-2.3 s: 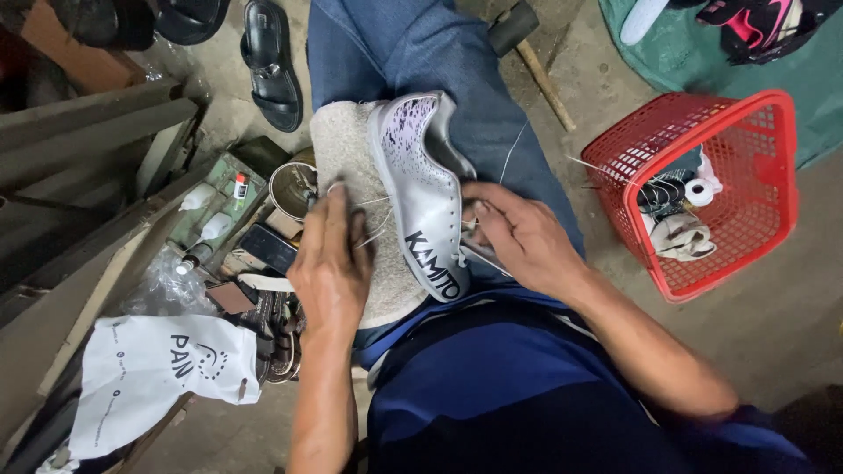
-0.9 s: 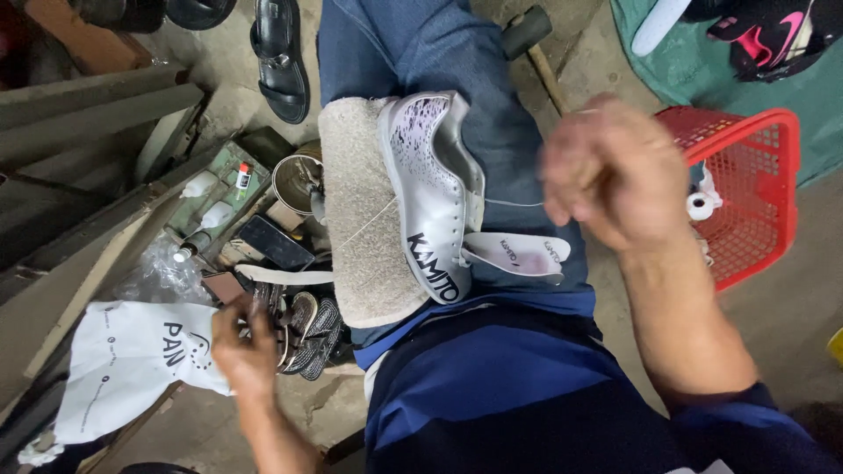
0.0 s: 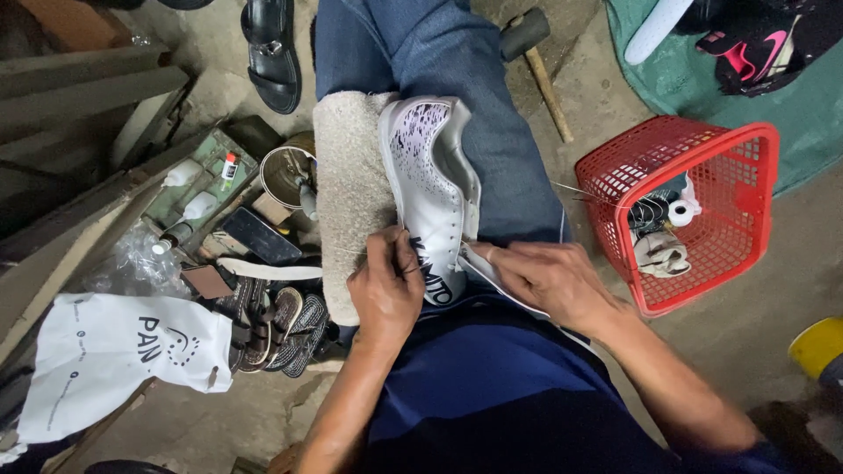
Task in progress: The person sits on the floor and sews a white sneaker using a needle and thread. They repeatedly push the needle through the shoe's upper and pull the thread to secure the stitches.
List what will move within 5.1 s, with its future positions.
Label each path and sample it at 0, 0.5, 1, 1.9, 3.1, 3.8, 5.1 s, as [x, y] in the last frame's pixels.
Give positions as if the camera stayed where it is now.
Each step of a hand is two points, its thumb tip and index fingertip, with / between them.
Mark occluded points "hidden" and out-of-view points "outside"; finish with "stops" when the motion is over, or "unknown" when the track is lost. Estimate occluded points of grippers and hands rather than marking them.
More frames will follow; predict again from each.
white KAMITO sneaker: [428, 198] [430, 207] [435, 200] [443, 182] [426, 195] [418, 202] [462, 436]
stitching needle (awl): [395, 253] [396, 255] [382, 253] [382, 246] [378, 241] hidden hidden
white thread: [561, 226] [538, 230] [399, 230] [391, 229] [364, 238] [356, 233] [636, 357]
left hand: [402, 234]/[401, 235] [400, 237]/[400, 234] [391, 242]/[397, 237] [376, 278]/[393, 241] [368, 273]/[369, 260] [386, 264]/[404, 224] [382, 322]/[391, 300]
right hand: [494, 260]/[492, 272] [522, 266]/[514, 250] [429, 255]/[429, 229] [438, 243]/[433, 223] [425, 241]/[412, 236] [421, 236]/[412, 227] [500, 375]/[493, 356]

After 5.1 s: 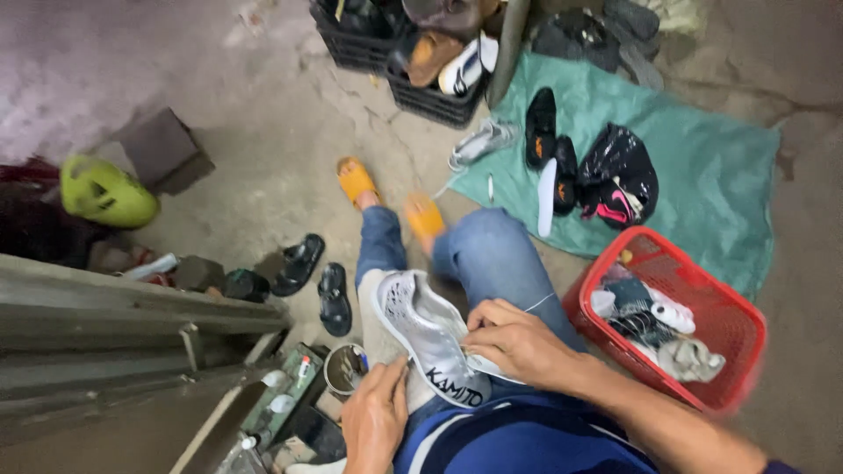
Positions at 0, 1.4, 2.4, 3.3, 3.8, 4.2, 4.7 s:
white KAMITO sneaker: [428, 340] [398, 332] [393, 329] [409, 340] [413, 336] stops
white thread: [537, 304] [436, 295] [450, 286] [465, 294] [468, 291] [471, 292] [429, 317]
left hand: [402, 375]/[405, 357] [375, 370]/[381, 354] [368, 356]/[376, 343] [376, 356]/[385, 346] [374, 347]/[390, 342] [391, 337]/[371, 357] [377, 365]/[338, 381]
right hand: [467, 347]/[465, 346] [449, 284]/[446, 293] [409, 316]/[394, 318] [419, 334]/[413, 340] [425, 337]/[419, 341] [432, 323]/[433, 334] [431, 331]/[441, 335]

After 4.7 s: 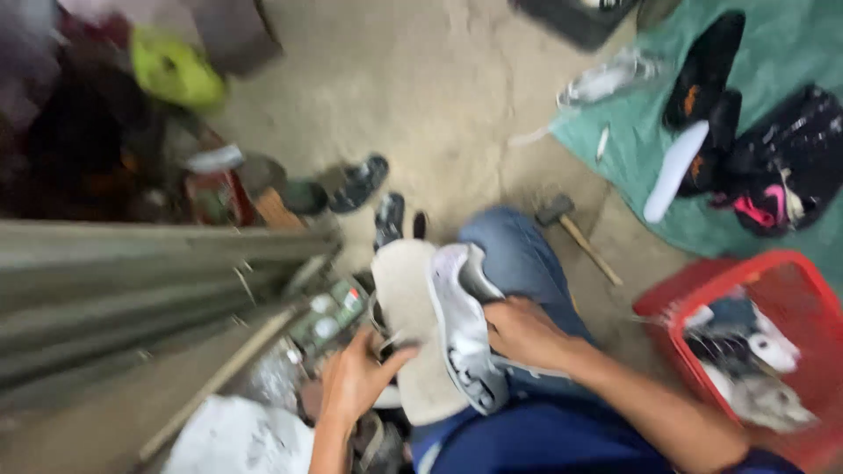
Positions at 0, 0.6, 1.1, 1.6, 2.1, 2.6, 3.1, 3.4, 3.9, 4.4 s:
white KAMITO sneaker: [465, 327] [459, 313] [462, 312] [458, 309] [452, 309] [451, 306] [460, 303] stops
stitching needle (awl): [385, 342] [393, 358] [394, 364] [424, 359] [419, 348] [405, 368] [414, 350] [401, 366] [420, 364] [340, 403]
white thread: [485, 311] [416, 333] [431, 334] [434, 329] [432, 326] [428, 335] [431, 326] [426, 334] [436, 330] [418, 341]
left hand: [417, 352]/[375, 352] [426, 366]/[403, 356] [414, 348]/[411, 341] [432, 353]/[439, 340] [440, 340]/[437, 352] [416, 353]/[405, 388] [429, 342]/[423, 334] [411, 351]/[412, 350] [434, 351]/[436, 350] [337, 410]/[340, 426]
right hand: [484, 324]/[493, 329] [470, 324]/[469, 283] [458, 322]/[466, 327] [448, 315]/[460, 285] [433, 307]/[426, 254] [435, 307]/[433, 249] [492, 323]/[476, 308] [501, 332]/[486, 333] [515, 344]/[504, 341] [523, 318]/[547, 337]

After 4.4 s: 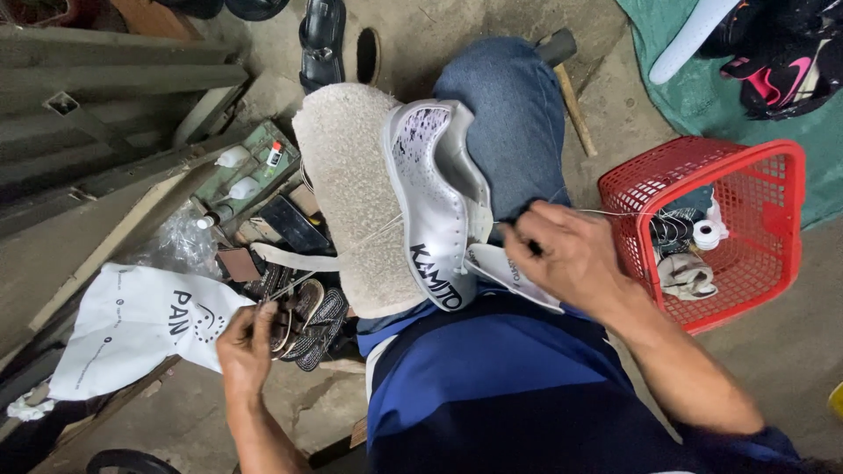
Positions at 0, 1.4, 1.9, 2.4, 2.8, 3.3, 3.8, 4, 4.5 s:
stitching needle (awl): [274, 298] [396, 282] [396, 281] [395, 281] [400, 278] [384, 286] [366, 278] [366, 270] [381, 272]
white thread: [369, 237] [354, 258] [364, 263] [529, 208] [519, 212] [540, 220] [395, 253] [394, 263] [391, 255]
left hand: [270, 307]/[276, 321] [408, 259]/[412, 242] [406, 265]/[409, 249] [400, 256]/[407, 246] [406, 257]/[410, 251] [401, 266]/[409, 255] [384, 280]/[374, 256] [374, 299]/[367, 269] [379, 297]/[389, 260]
right hand: [507, 223]/[533, 247] [497, 262]/[484, 255] [564, 224]/[552, 241] [466, 247]/[447, 240] [462, 266]/[483, 284] [444, 275]/[438, 253] [452, 263]/[450, 236] [443, 259]/[444, 231] [440, 258]/[439, 235]

